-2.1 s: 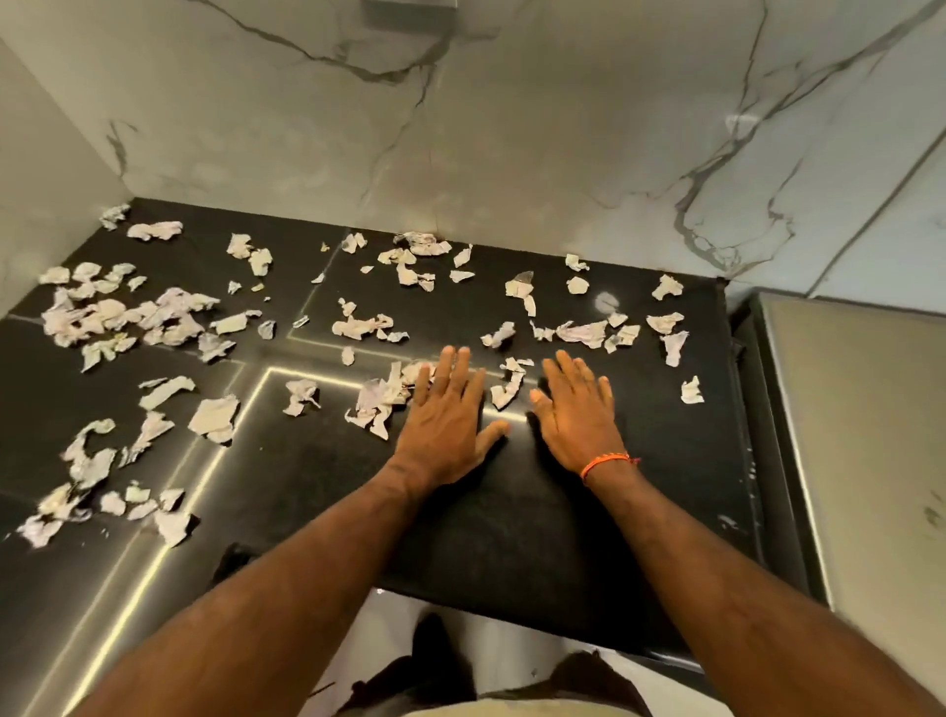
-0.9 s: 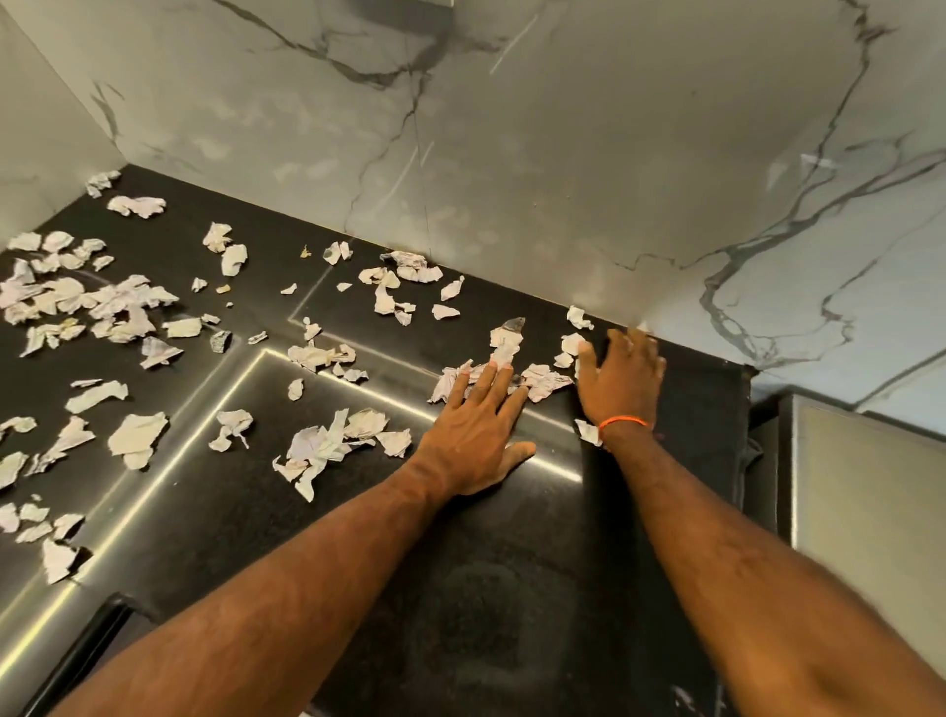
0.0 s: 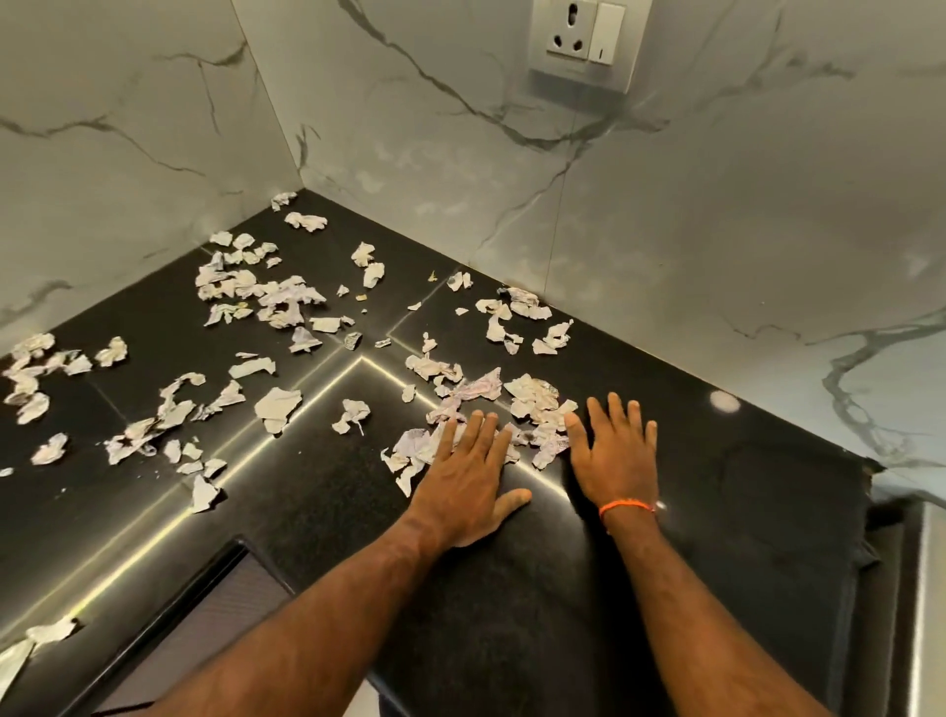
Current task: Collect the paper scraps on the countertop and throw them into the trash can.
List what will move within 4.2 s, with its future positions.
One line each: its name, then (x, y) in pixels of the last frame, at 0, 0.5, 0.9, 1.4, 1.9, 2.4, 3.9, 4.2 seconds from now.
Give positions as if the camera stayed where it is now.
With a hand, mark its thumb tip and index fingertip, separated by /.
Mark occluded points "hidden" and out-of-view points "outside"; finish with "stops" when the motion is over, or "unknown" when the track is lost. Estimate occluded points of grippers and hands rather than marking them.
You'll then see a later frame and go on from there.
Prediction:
pile of torn white paper scraps: (443, 384) (379, 374) (369, 371) (306, 333) (293, 329) (278, 352) (173, 394) (136, 388)
left hand: (529, 486)/(505, 423) (468, 492)/(451, 430) (491, 471)/(487, 404) (384, 344)/(376, 320) (343, 358)/(321, 330) (303, 457)/(272, 422) outside outside
right hand: (576, 415)/(598, 401) (494, 387)/(518, 371) (533, 329)/(555, 320) (438, 283)/(450, 264) (407, 322)/(419, 309) (335, 586)/(360, 460) outside/(0, 532) outside

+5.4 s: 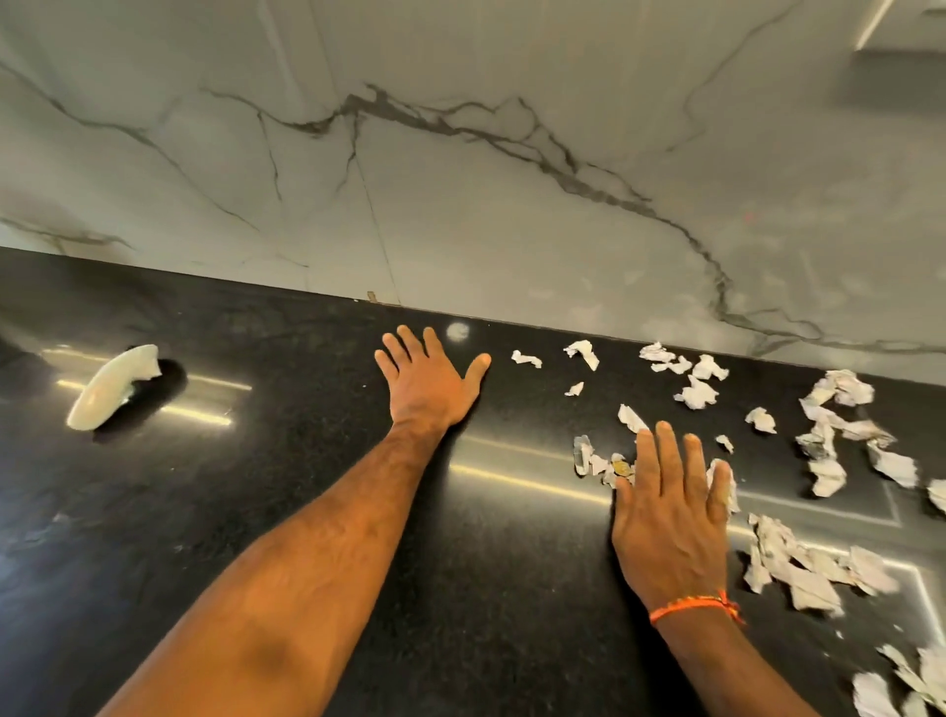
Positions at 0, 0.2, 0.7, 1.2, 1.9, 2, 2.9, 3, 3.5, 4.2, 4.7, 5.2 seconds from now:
pile of torn white paper scraps: (769, 495) (785, 506) (898, 550) (900, 560) (943, 604) outside outside outside outside outside outside outside
left hand: (484, 354)/(423, 329) (593, 395)/(579, 356) (701, 397)/(692, 360) (738, 454)/(682, 395) (893, 469)/(891, 459) (864, 460)/(847, 447) outside outside outside outside outside outside
right hand: (631, 486)/(655, 436) (625, 483)/(653, 442) (787, 455)/(826, 429) (777, 412)/(777, 388) (933, 488)/(902, 485) outside/(928, 504) outside outside outside outside outside outside

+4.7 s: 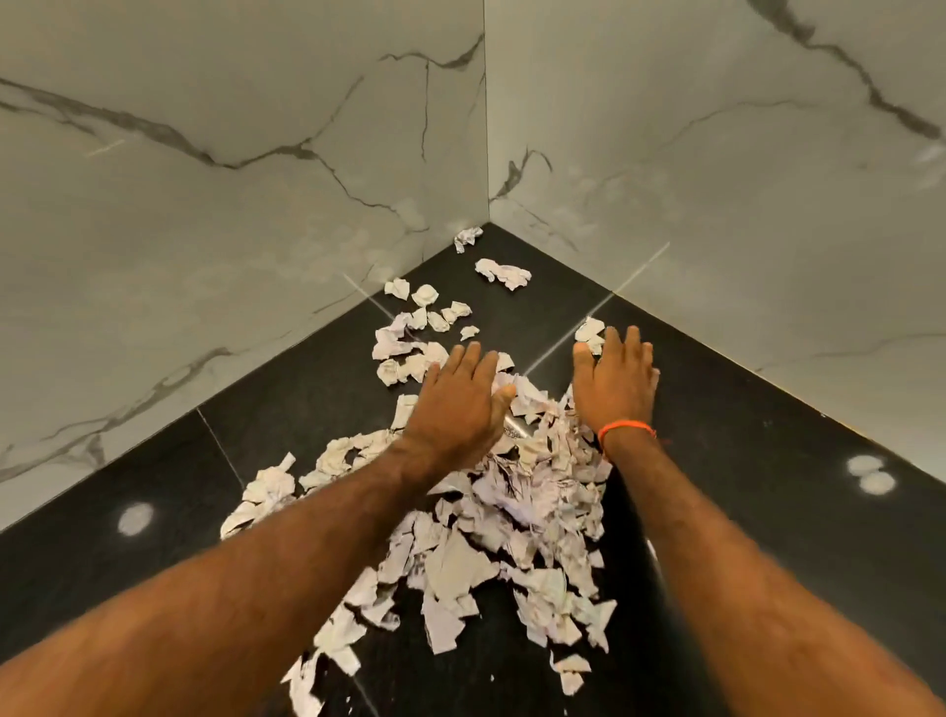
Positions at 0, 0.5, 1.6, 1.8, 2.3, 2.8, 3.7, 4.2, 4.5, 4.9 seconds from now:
pile of torn white paper scraps: (473, 503) (464, 453) (441, 469) (436, 502) (447, 557) (468, 562) (395, 564) (405, 582) (423, 567) (419, 568)
left hand: (508, 384)/(492, 348) (441, 311)/(412, 274) (408, 319)/(397, 291) (413, 340)/(406, 314) (436, 444)/(432, 427) (490, 474)/(482, 437) (239, 541)/(194, 507) (269, 542)/(234, 493) (316, 477)/(290, 438) (343, 533)/(337, 461)
right hand: (585, 346)/(608, 336) (477, 266)/(494, 238) (431, 286)/(422, 277) (430, 312)/(419, 305) (435, 417)/(416, 409) (510, 428)/(503, 414) (291, 491)/(292, 446) (310, 513)/(332, 496) (350, 447)/(339, 418) (362, 474)/(365, 475)

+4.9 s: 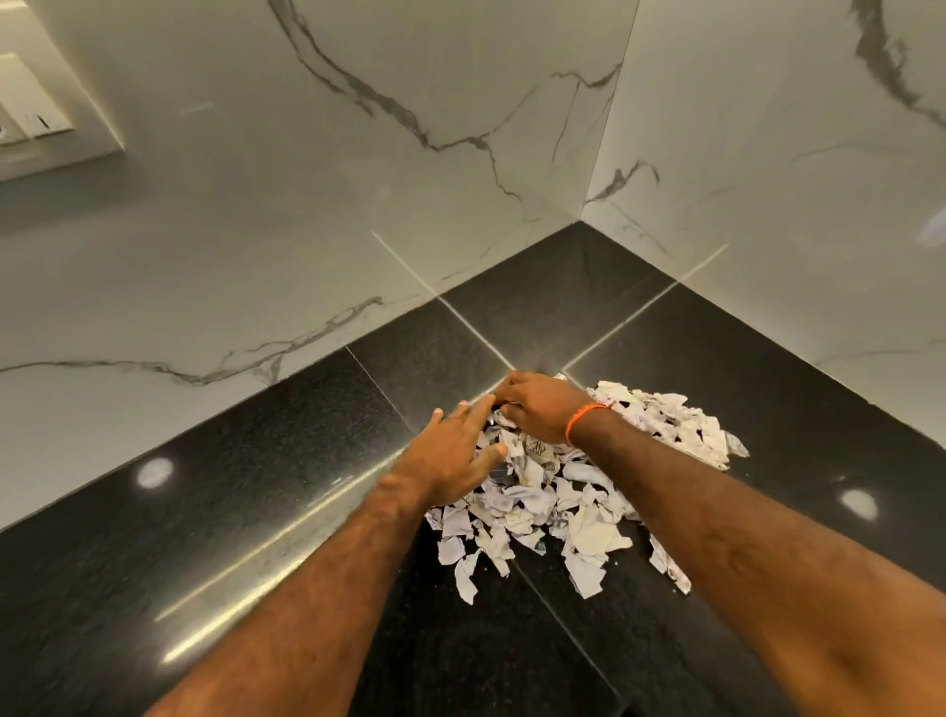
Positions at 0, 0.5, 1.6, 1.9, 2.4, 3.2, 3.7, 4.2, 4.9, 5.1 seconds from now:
pile of torn white paper scraps: (554, 480) (569, 485) (614, 494) (607, 493) (612, 507) (599, 523) (606, 515) (583, 506) (598, 487) (602, 491)
left hand: (503, 444)/(491, 392) (493, 498)/(458, 442) (643, 420)/(611, 365) (637, 414)/(602, 369) (646, 446)/(622, 398) (432, 546)/(406, 501) (499, 546)/(478, 486) (574, 609)/(498, 504) (663, 559)/(596, 460) (673, 521)/(607, 437)
right hand: (505, 406)/(500, 410) (504, 434)/(494, 433) (690, 385)/(695, 379) (647, 387)/(639, 377) (697, 411)/(685, 404) (465, 617)/(507, 499) (495, 580)/(521, 490) (633, 551)/(690, 492) (690, 465)/(717, 442) (683, 444)/(711, 421)

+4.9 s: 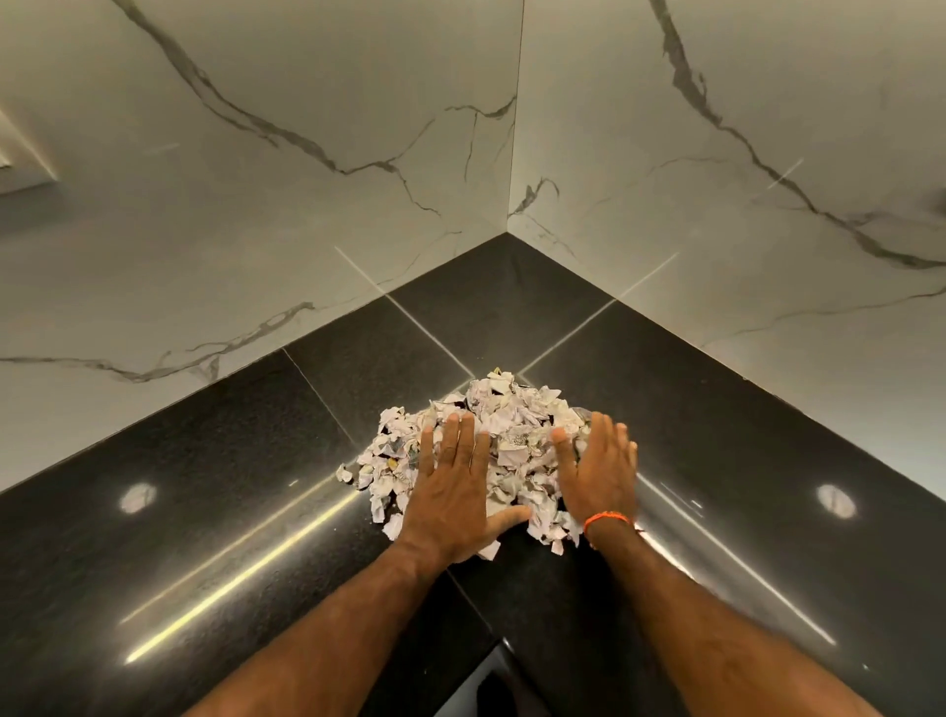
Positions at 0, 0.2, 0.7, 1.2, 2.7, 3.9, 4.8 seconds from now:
pile of torn white paper scraps: (485, 455) (484, 458) (471, 467) (454, 467) (472, 450) stops
handful of white paper scraps: hidden hidden hidden (475, 422) (406, 396) outside outside
left hand: (529, 510)/(482, 431) (534, 475)/(492, 411) (474, 419)/(436, 398) (471, 405)/(456, 393) (378, 382)/(380, 373) unknown
right hand: (561, 431)/(596, 414) (552, 413)/(590, 396) (481, 452)/(502, 418) (468, 432)/(472, 396) (390, 368)/(379, 381) unknown

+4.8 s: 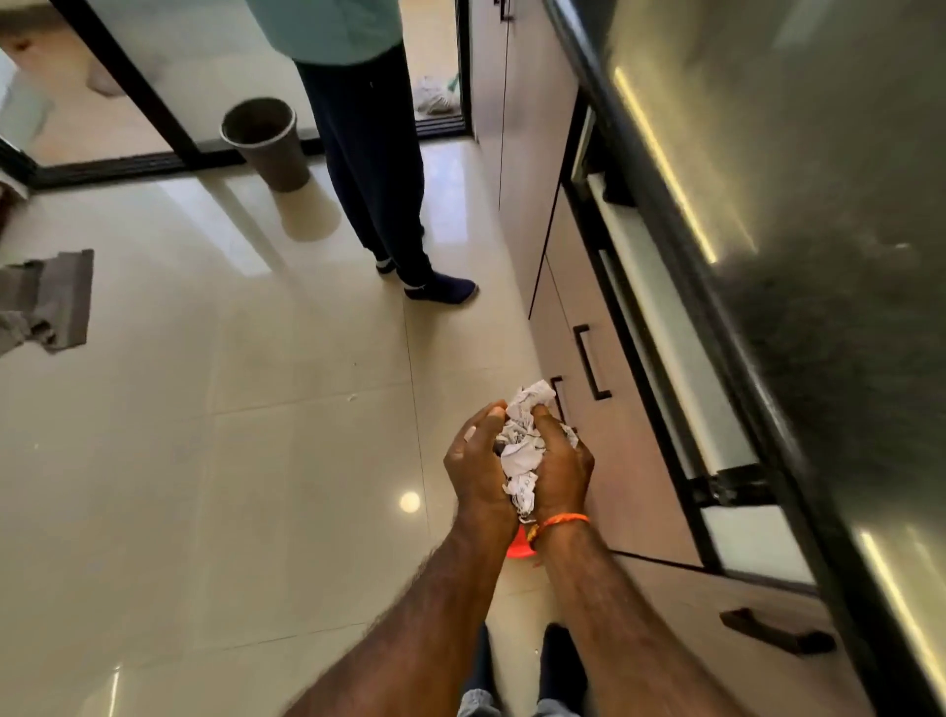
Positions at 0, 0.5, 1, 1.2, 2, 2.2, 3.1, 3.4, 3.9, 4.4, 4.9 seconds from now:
handful of white paper scraps: (523, 444) (521, 501) (514, 513) (514, 513) (514, 513) (514, 513) hidden hidden hidden hidden hidden
left hand: (509, 420)/(510, 414) (502, 471)/(500, 466) (511, 467)/(501, 464) (510, 470)/(488, 459) (613, 499)/(553, 419) (727, 574)/(678, 453) unknown
right hand: (528, 413)/(516, 417) (531, 471)/(526, 471) (525, 474)/(537, 466) (534, 478)/(544, 473) (801, 511)/(751, 467) outside unknown

